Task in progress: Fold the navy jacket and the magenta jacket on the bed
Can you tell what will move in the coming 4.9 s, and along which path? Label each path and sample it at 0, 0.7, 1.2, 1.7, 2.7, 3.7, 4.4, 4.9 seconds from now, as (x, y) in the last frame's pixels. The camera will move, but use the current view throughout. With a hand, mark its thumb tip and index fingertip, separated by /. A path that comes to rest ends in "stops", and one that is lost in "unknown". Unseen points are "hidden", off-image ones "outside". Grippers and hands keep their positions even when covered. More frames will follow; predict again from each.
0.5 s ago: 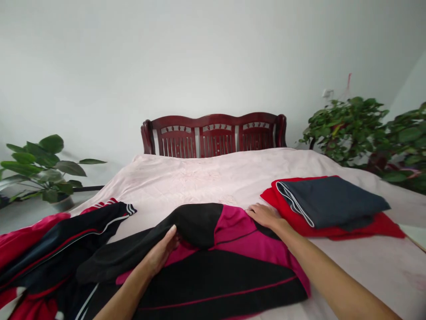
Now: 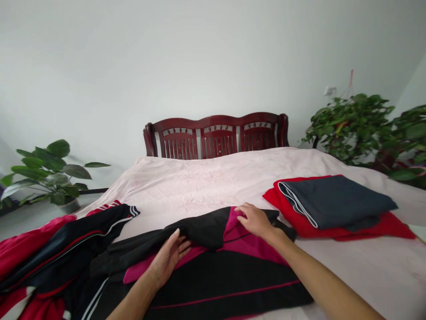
magenta and black jacket: (208, 256) (211, 263) (213, 264) (212, 266) (207, 264) (211, 260) (207, 265) (205, 265)
left hand: (180, 230)/(189, 228) (137, 235)/(137, 229) (122, 242)/(116, 242) unknown
right hand: (240, 219)/(236, 214) (237, 244)/(225, 231) (238, 256)/(221, 249) (238, 254)/(222, 246) (228, 208)/(230, 208) (228, 237)/(212, 235) (227, 273)/(219, 251) (286, 253)/(290, 246)

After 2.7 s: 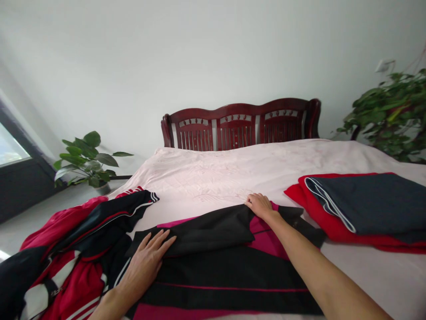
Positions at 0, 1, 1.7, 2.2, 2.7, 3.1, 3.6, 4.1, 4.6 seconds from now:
magenta and black jacket: (223, 253) (226, 250) (223, 254) (221, 254) (220, 249) (226, 255) (228, 258) (228, 261) (227, 262)
left hand: (156, 256)/(176, 237) (148, 246)/(168, 233) (166, 269)/(173, 251) (141, 278)/(127, 263) (140, 267)/(131, 257) (136, 276)/(125, 262) (133, 279)/(126, 266) stops
right hand: (245, 201)/(247, 201) (244, 230)/(228, 227) (243, 264)/(235, 242) (312, 254)/(317, 248) unknown

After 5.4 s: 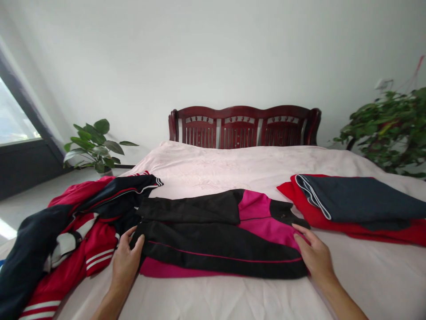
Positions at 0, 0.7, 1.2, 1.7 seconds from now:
right hand: (296, 233)/(293, 225) (299, 239)/(298, 232) (295, 236)/(295, 226) (294, 229)/(293, 225)

